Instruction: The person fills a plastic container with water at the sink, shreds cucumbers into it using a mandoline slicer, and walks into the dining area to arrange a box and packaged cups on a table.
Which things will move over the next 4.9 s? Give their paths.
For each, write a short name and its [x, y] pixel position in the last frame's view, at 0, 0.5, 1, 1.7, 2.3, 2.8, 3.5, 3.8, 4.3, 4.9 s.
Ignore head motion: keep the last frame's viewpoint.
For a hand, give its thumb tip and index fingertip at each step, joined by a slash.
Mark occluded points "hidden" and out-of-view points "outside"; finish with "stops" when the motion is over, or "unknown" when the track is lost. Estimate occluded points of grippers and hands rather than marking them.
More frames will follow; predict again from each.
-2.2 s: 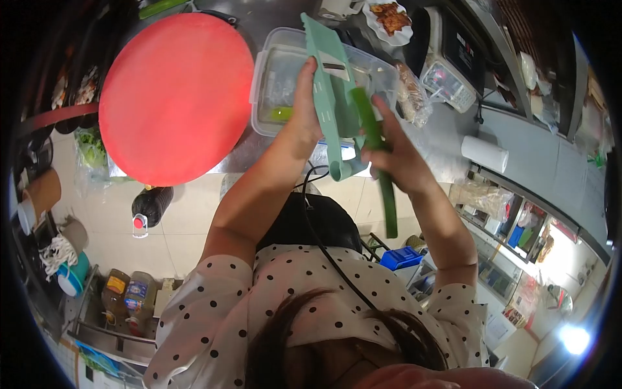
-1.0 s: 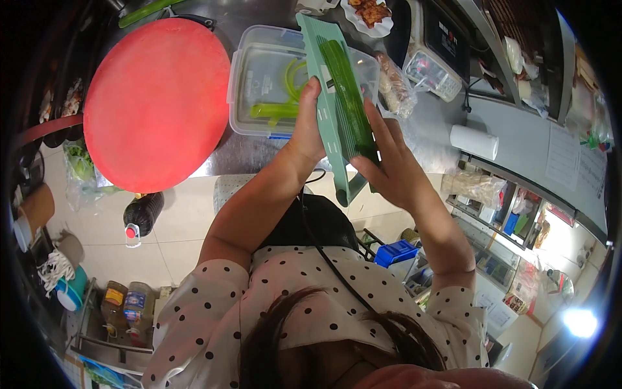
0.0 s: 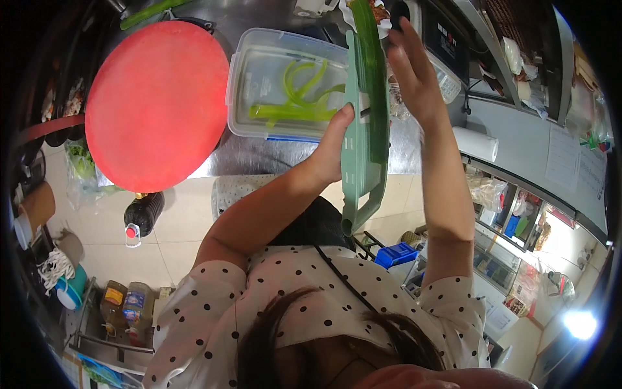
mint green mandoline slicer: [364, 131] [360, 144] [316, 88] [332, 106] [323, 96] [345, 116] [360, 134] [351, 135] [314, 93] [343, 109]
long green cucumber: [375, 70] [378, 43] [363, 144] [350, 125] [348, 100] [357, 61] [373, 81] [368, 49] [360, 140] [363, 130]
left hand: [345, 100]/[386, 110] [349, 121]/[375, 126] [289, 58]/[335, 64] [308, 79]/[349, 81] [285, 62]/[349, 57] [320, 90]/[368, 87] [343, 103]/[381, 115] [341, 111]/[373, 122] [292, 66]/[339, 75] [320, 87]/[360, 90]
right hand: [388, 53]/[394, 31] outside [353, 155]/[360, 104] [348, 134]/[359, 85] [368, 171]/[378, 129] [364, 137]/[373, 90] [370, 19]/[373, 8] outside [355, 128]/[357, 88] [352, 125]/[362, 87]

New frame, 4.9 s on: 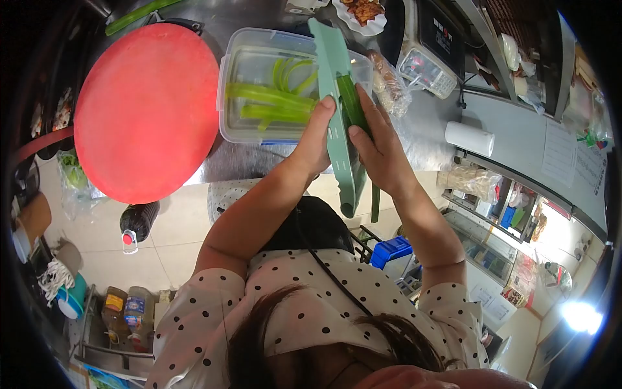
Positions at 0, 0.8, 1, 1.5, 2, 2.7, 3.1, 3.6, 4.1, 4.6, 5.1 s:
mint green mandoline slicer: [340, 115] [322, 98] [321, 99] [337, 100] [336, 104] [364, 132] [361, 133] [357, 138] [337, 98] [342, 107] [323, 93]
long green cucumber: [362, 136] [353, 107] [348, 105] [344, 74] [338, 76] [375, 65] [380, 47] [426, 33] [360, 135] [361, 125] [342, 106]
left hand: [316, 92]/[357, 93] [280, 68]/[343, 58] [281, 69]/[345, 55] [318, 90]/[366, 74] [300, 78]/[361, 73] [339, 104]/[385, 110] [353, 106]/[383, 102] [344, 112]/[369, 111] [309, 71]/[354, 76] [320, 84]/[361, 86] [287, 68]/[345, 61]
right hand: [350, 132]/[360, 90] [388, 178]/[388, 126] [379, 176]/[378, 127] [367, 142]/[373, 92] [371, 171]/[369, 126] [401, 114]/[402, 68] [379, 23]/[387, 11] outside [356, 132]/[364, 95] [354, 109]/[359, 79] [356, 156]/[364, 103]

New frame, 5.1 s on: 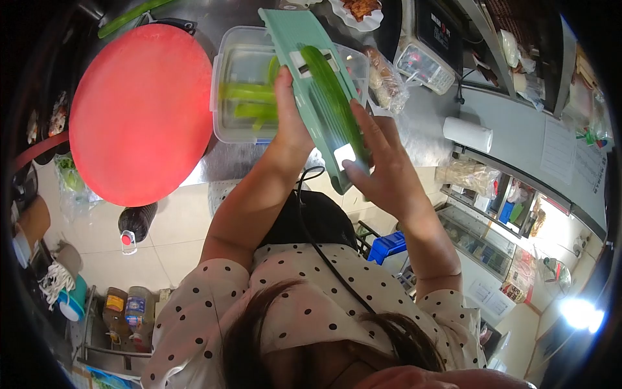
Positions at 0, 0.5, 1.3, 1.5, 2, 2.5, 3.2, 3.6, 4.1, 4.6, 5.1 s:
mint green mandoline slicer: [317, 92] [326, 99] [333, 112] [335, 111] [337, 118] [337, 129] [363, 144] [365, 149] [331, 115] [336, 128] [306, 135]
long green cucumber: [336, 105] [346, 108] [345, 95] [344, 94] [343, 90] [341, 71] [375, 109] [383, 74] [458, 39] [391, 99] [333, 79]
left hand: [280, 67]/[339, 58] [306, 79]/[353, 76] [304, 85]/[361, 79] [304, 84]/[361, 79] [310, 88]/[363, 89] [319, 102]/[361, 103] [344, 116]/[387, 115] [361, 133]/[380, 113] [301, 85]/[351, 86] [303, 73]/[373, 75] [289, 94]/[344, 76]
right hand: [352, 156]/[359, 102] [368, 161]/[366, 110] [370, 175]/[372, 130] [367, 178]/[371, 132] [378, 173]/[368, 126] [368, 160]/[360, 113] [364, 27]/[381, 11] outside outside [390, 94]/[379, 81] [349, 89]/[337, 80]

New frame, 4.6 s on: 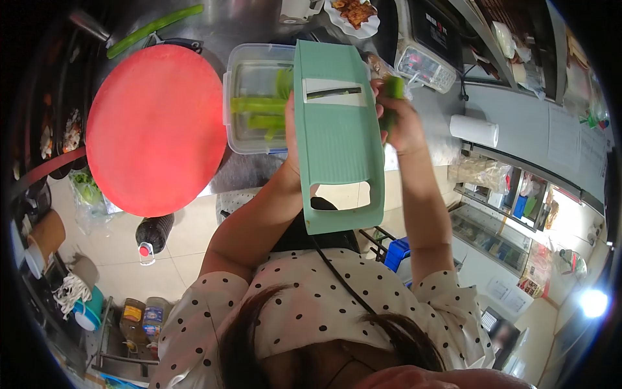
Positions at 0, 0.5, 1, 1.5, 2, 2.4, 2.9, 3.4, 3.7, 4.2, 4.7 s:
mint green mandoline slicer: [338, 134] [311, 142] [123, 167] [153, 145] [264, 129] [258, 114] [267, 114] [278, 122] [300, 135] [308, 130] [295, 104]
long green cucumber: [391, 102] [336, 87] [294, 80] [318, 112] [361, 106] [331, 105] [319, 91] [308, 115] [321, 123] [328, 120] [321, 103]
left hand: [305, 87]/[368, 83] [293, 107]/[341, 86] [96, 139]/[123, 100] [129, 123]/[166, 84] [201, 100]/[270, 65] [195, 101]/[263, 70] [225, 98]/[267, 68] [243, 103]/[288, 77] [271, 115]/[311, 84] [297, 110]/[296, 59] [267, 84]/[314, 58]
right hand: [389, 98]/[378, 86] [351, 96]/[339, 88] [307, 102]/[299, 87] [308, 126]/[289, 121] [335, 92]/[327, 70] [324, 101]/[315, 75] [335, 107]/[315, 71] [331, 138]/[309, 102] [344, 145]/[322, 104] [347, 137]/[329, 92] [340, 122]/[321, 69]

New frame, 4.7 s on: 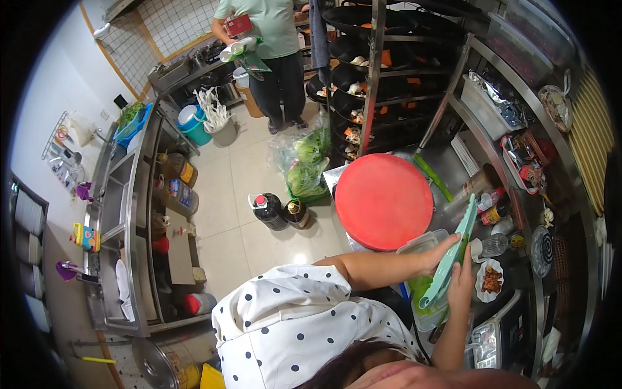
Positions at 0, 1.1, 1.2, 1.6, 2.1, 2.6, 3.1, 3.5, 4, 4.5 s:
mint green mandoline slicer: [450, 253] [452, 251] [452, 250] [451, 243] [452, 256] [457, 257] [454, 269] [457, 276] [457, 252] [456, 257]
long green cucumber: [461, 253] [461, 249] [461, 248] [462, 240] [461, 260] [462, 265] [466, 261] [465, 278] [465, 251] hidden
left hand: [457, 234]/[467, 250] [456, 229]/[466, 243] [455, 229]/[465, 239] [452, 221]/[466, 241] [455, 234]/[465, 247] [462, 236]/[475, 252] [460, 245]/[469, 264] [463, 248]/[475, 268] [460, 228]/[472, 244] [460, 238]/[467, 242]
right hand: [458, 264]/[470, 244] [455, 262]/[466, 240] [456, 263]/[466, 240] [455, 266]/[466, 245] [455, 277]/[469, 252] [460, 283]/[473, 266] [461, 279]/[473, 263] [483, 252]/[486, 244] [453, 291]/[467, 268] [456, 279]/[474, 252]

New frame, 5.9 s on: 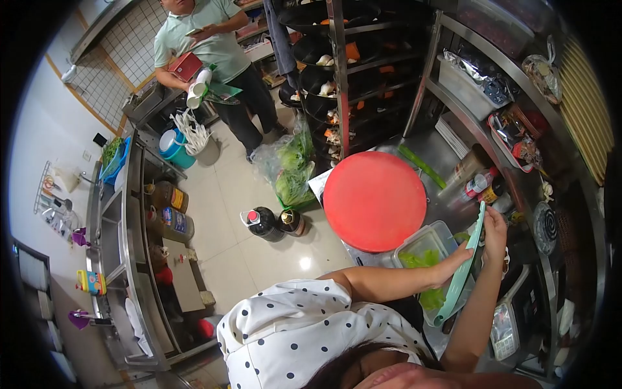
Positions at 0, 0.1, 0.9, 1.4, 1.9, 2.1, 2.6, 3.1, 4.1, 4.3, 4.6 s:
mint green mandoline slicer: [464, 265] [461, 264] [468, 280] [468, 286] [464, 289] [462, 294] [460, 294] [457, 300] [452, 277] [455, 278] [400, 209]
long green cucumber: hidden hidden [476, 282] [521, 226] [525, 225] [521, 228] [510, 236] [498, 243] [460, 259] [454, 262] [446, 265]
left hand: [471, 246]/[477, 242] [471, 248]/[475, 240] [478, 259]/[484, 274] [478, 271]/[484, 283] [475, 276]/[480, 287] [473, 280]/[478, 290] [470, 288]/[474, 288] [466, 293]/[471, 297] [465, 252]/[481, 269] [459, 238]/[484, 254] [386, 191]/[406, 197]
right hand: [484, 214]/[485, 206] [485, 215]/[484, 206] [512, 221]/[514, 222] [520, 217]/[523, 220] [526, 216]/[527, 219] [527, 215]/[529, 217] [531, 210]/[531, 213] [535, 208]/[535, 211] [443, 283]/[449, 268] [448, 284]/[455, 269] [443, 269]/[451, 257]

